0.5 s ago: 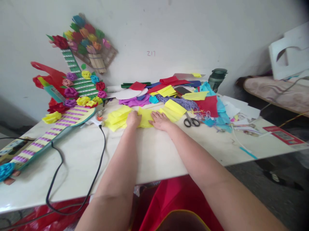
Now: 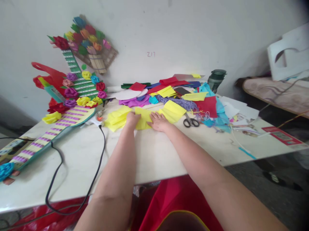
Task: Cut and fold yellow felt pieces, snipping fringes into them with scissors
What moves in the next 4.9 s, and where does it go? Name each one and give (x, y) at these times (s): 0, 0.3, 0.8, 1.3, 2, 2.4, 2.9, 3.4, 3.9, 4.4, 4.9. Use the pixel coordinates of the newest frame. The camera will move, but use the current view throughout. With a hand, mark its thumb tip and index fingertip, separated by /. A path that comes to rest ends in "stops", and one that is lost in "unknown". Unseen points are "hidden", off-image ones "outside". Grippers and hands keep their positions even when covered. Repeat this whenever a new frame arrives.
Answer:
left hand: (140, 116)/(140, 115) (145, 113)/(139, 115) (151, 116)/(143, 116) (149, 116)/(146, 115) (148, 117)/(145, 116) (148, 116)/(145, 115) (148, 116)/(145, 115) (147, 116)/(145, 116) (150, 116)/(145, 116) (150, 118)/(145, 116) (152, 118)/(145, 117)

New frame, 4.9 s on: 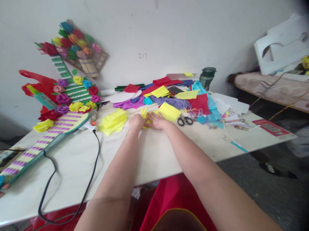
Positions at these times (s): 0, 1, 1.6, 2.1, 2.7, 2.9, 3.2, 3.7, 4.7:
yellow felt strip: (145, 115) (154, 115) (155, 114) (151, 113) (144, 112) stops
black-handled scissors: (184, 119) (181, 121) (182, 121) (182, 117) (171, 106) (177, 103) (181, 104) (157, 100) (164, 104)
left hand: (146, 119)/(140, 119) (146, 115)/(141, 115) (146, 114)/(142, 114) (143, 113)/(139, 112) stops
right hand: (144, 124)/(146, 115) (178, 108)/(180, 105) (184, 119)/(183, 115) (183, 115)/(185, 112) (165, 105)/(167, 108) (177, 95)/(175, 103) (185, 95)/(178, 102) (162, 89)/(157, 99) (163, 97)/(162, 102)

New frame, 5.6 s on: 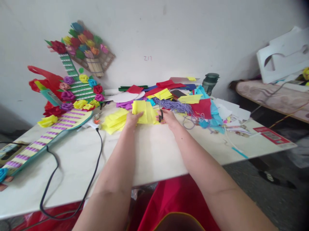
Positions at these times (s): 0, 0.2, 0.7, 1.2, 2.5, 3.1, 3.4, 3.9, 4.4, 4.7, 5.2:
yellow felt strip: (144, 112) (143, 111) (142, 110) (139, 108) (137, 107) stops
black-handled scissors: (160, 113) (161, 112) (159, 115) (159, 112) (153, 120) stops
left hand: (145, 112)/(141, 111) (144, 112)/(140, 111) (143, 111)/(139, 110) (140, 109)/(136, 109) (136, 108)/(134, 108) stops
right hand: (157, 111)/(157, 112) (158, 110)/(158, 110) (156, 112)/(157, 113) (154, 111)/(155, 111) (151, 119)/(152, 124) (151, 118)/(152, 123) (150, 118)/(152, 123) stops

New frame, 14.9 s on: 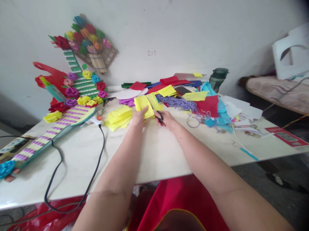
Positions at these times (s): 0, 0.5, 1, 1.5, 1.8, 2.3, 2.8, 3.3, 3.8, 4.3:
left hand: (148, 106)/(146, 106) (148, 106)/(146, 107) (148, 106)/(145, 106) (143, 103)/(143, 107) (144, 103)/(144, 106) stops

